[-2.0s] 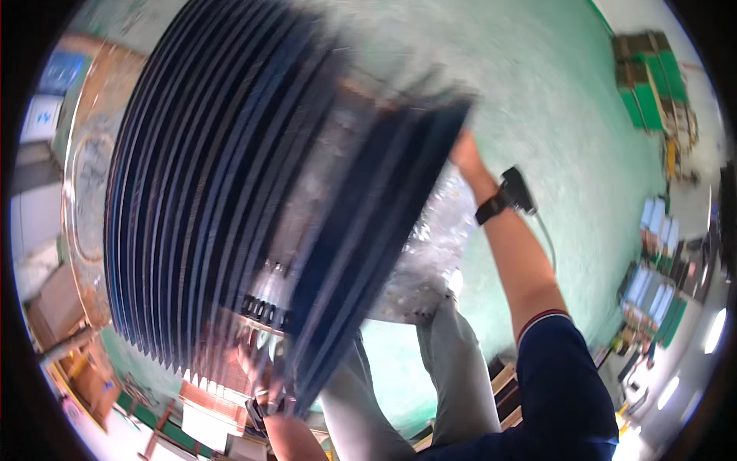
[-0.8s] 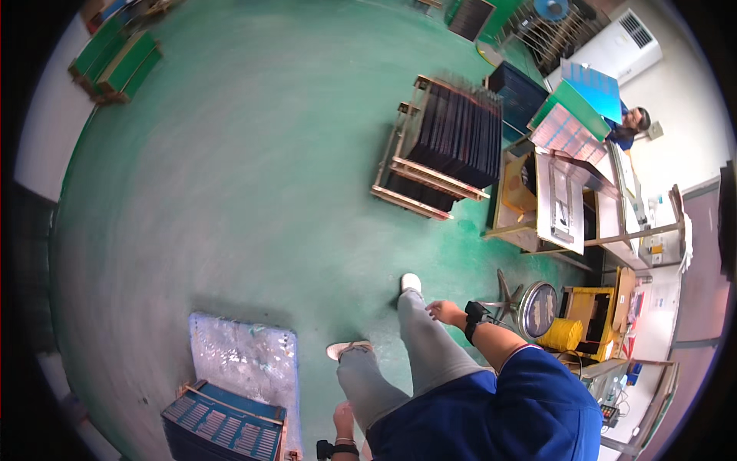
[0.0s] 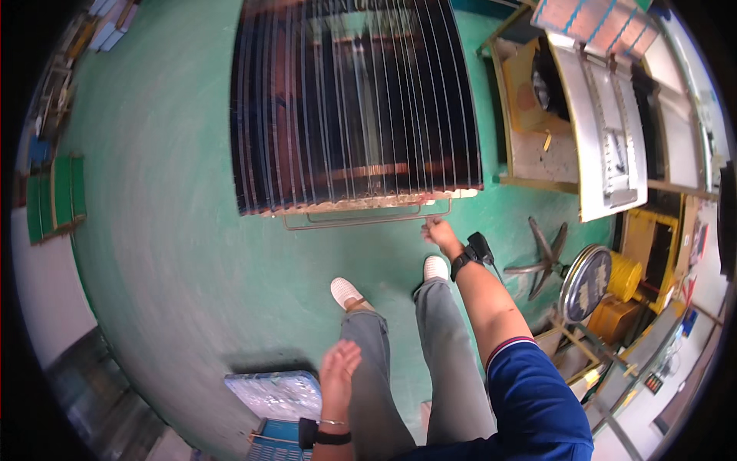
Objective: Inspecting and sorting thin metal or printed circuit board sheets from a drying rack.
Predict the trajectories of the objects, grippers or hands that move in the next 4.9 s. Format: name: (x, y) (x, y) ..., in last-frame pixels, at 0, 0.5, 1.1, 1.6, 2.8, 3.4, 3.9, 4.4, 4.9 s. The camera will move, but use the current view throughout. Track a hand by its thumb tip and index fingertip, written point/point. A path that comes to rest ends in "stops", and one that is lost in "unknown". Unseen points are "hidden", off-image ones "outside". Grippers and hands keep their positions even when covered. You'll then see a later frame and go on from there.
metal rack of dark copper boards: (355, 104) (346, 129) (301, 190) (363, 178) (353, 317) (374, 276) (372, 274) (425, 282) (505, 343)
left hand: (335, 353)/(342, 342) (313, 301)/(316, 290) (341, 353)/(344, 343) (390, 327)/(390, 313) (414, 366)/(420, 356) (454, 362)/(450, 349) (436, 366)/(426, 366) (495, 370)/(492, 365) (525, 425)/(511, 430)
right hand: (424, 219)/(421, 219) (412, 205)/(405, 213) (342, 313)/(346, 303) (471, 151)/(468, 144) (462, 284)/(458, 277) (451, 207)/(449, 205) (464, 242)/(468, 248) (511, 264)/(508, 261) (579, 297)/(567, 292)

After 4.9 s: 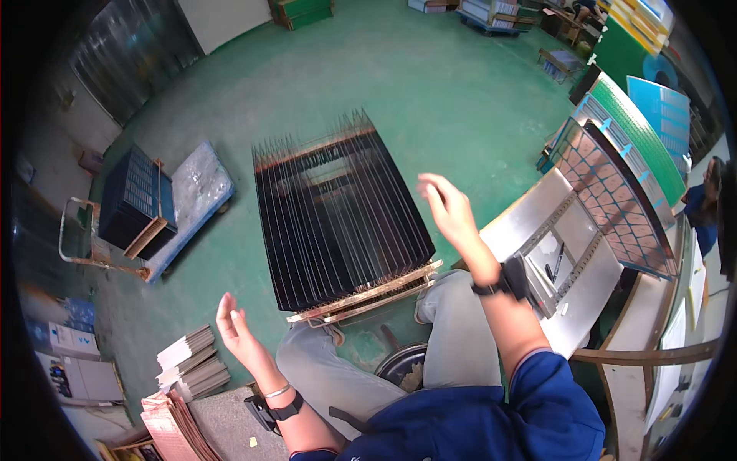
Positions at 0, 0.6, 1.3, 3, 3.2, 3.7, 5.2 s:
copper board with blue pattern: hidden hidden (575, 131) (601, 219) (606, 209) (647, 277) (647, 277)
left hand: (233, 314)/(224, 299) (226, 378)/(221, 363) (262, 340)/(265, 325) (172, 361)/(177, 355) (174, 353)/(177, 349) (169, 314)/(171, 312) (302, 314)/(310, 309)
right hand: (424, 195)/(420, 187) (392, 202)/(393, 197) (672, 186)/(676, 177) (657, 229)/(663, 214) (665, 224)/(673, 204) unknown

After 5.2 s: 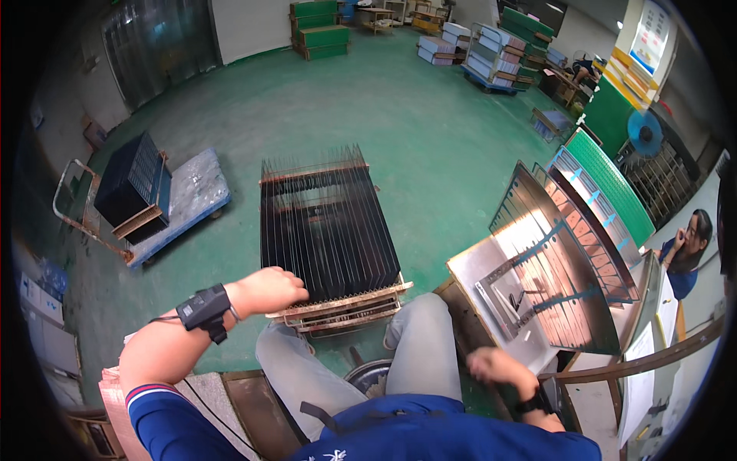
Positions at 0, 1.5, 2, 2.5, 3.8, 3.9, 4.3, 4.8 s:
copper board with blue pattern: (550, 263) (554, 258) (563, 250) (560, 256) (565, 259) (569, 259) (566, 247) (566, 241)
left hand: (290, 301)/(298, 298) (329, 247)/(325, 229) unknown
right hand: (485, 370)/(478, 369) (581, 277)/(595, 259) (598, 268)/(607, 266) (592, 265)/(600, 263) (595, 266)/(603, 258) (600, 262)/(608, 249) (617, 238)/(622, 225) (408, 231)/(408, 219)

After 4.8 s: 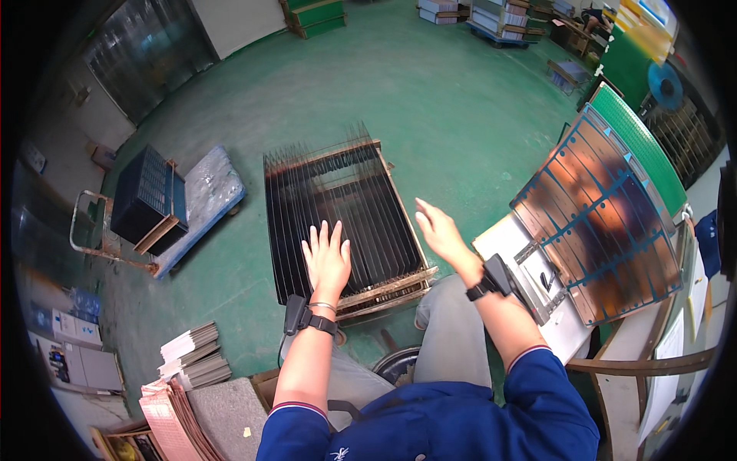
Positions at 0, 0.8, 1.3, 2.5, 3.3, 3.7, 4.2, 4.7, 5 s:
copper board with blue pattern: hidden (400, 175) (440, 175) (356, 218) (376, 271) (389, 273) (395, 275) (391, 278) (369, 221)
left hand: (346, 244)/(337, 223) (349, 243)/(338, 223) (330, 262)/(343, 240) (295, 337)/(293, 320) (279, 335)/(280, 313) (283, 324)/(288, 303) (292, 323)/(296, 305) (260, 321)/(268, 306) (265, 319)/(284, 292)
right hand: (422, 215)/(422, 200) (425, 188)/(430, 180) (565, 245)/(554, 222) (514, 242)/(500, 225) (509, 248)/(500, 241) (512, 248)/(503, 242) (517, 252)/(510, 243) (520, 266)/(507, 253) (500, 276)/(483, 254)

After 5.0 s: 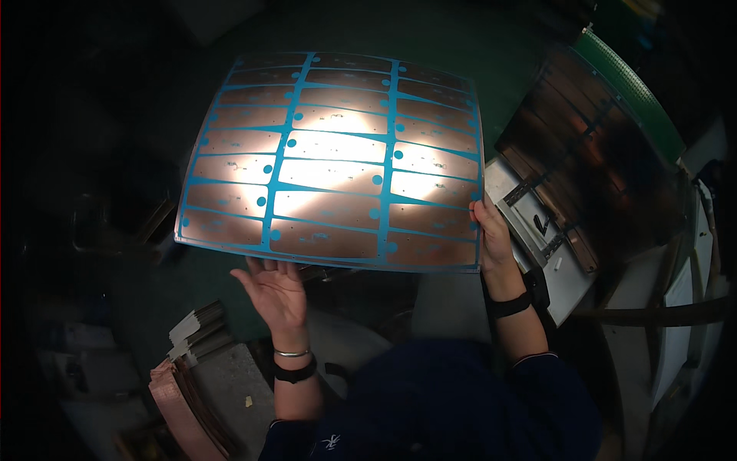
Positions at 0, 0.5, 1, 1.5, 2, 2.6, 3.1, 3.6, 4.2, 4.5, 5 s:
copper board with blue pattern: (336, 159) (349, 175) (376, 183) (425, 98) (420, 85) (443, 223) (468, 230) (456, 218) (422, 249) (393, 254) (383, 179)
left hand: (245, 268)/(261, 240) (292, 263)/(301, 250) (296, 256)/(304, 244) (256, 202)/(294, 173) (292, 231)/(300, 222) (279, 253)/(286, 253) (293, 244)/(301, 243) (291, 237)/(300, 238) (243, 210)/(258, 188) (264, 245)/(282, 228) (310, 271)/(313, 245)
right hand: (481, 210)/(462, 189) (523, 187)/(504, 169) (523, 194)/(507, 177) (548, 141)/(529, 122) (546, 187)/(538, 169) (586, 278)/(573, 254) (584, 290)/(574, 266) (576, 273)/(567, 252) (563, 238)/(560, 231) (543, 247)/(529, 245) (515, 246)/(504, 234)

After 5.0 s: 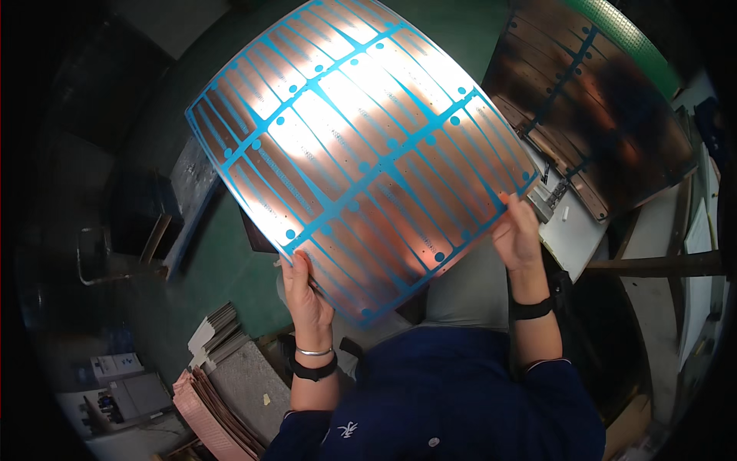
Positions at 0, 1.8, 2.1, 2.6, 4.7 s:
copper board with blue pattern: (351, 144) (335, 127) (341, 153) (377, 177) (399, 198)
left hand: (290, 256)/(292, 229) (259, 281)/(270, 253) (249, 261)/(250, 251) (246, 216)/(257, 210) (274, 252)/(273, 230)
right hand: (514, 198)/(499, 186) (461, 176)/(447, 162) (551, 161)/(533, 143) (528, 186)/(512, 175) (554, 202)/(544, 186)

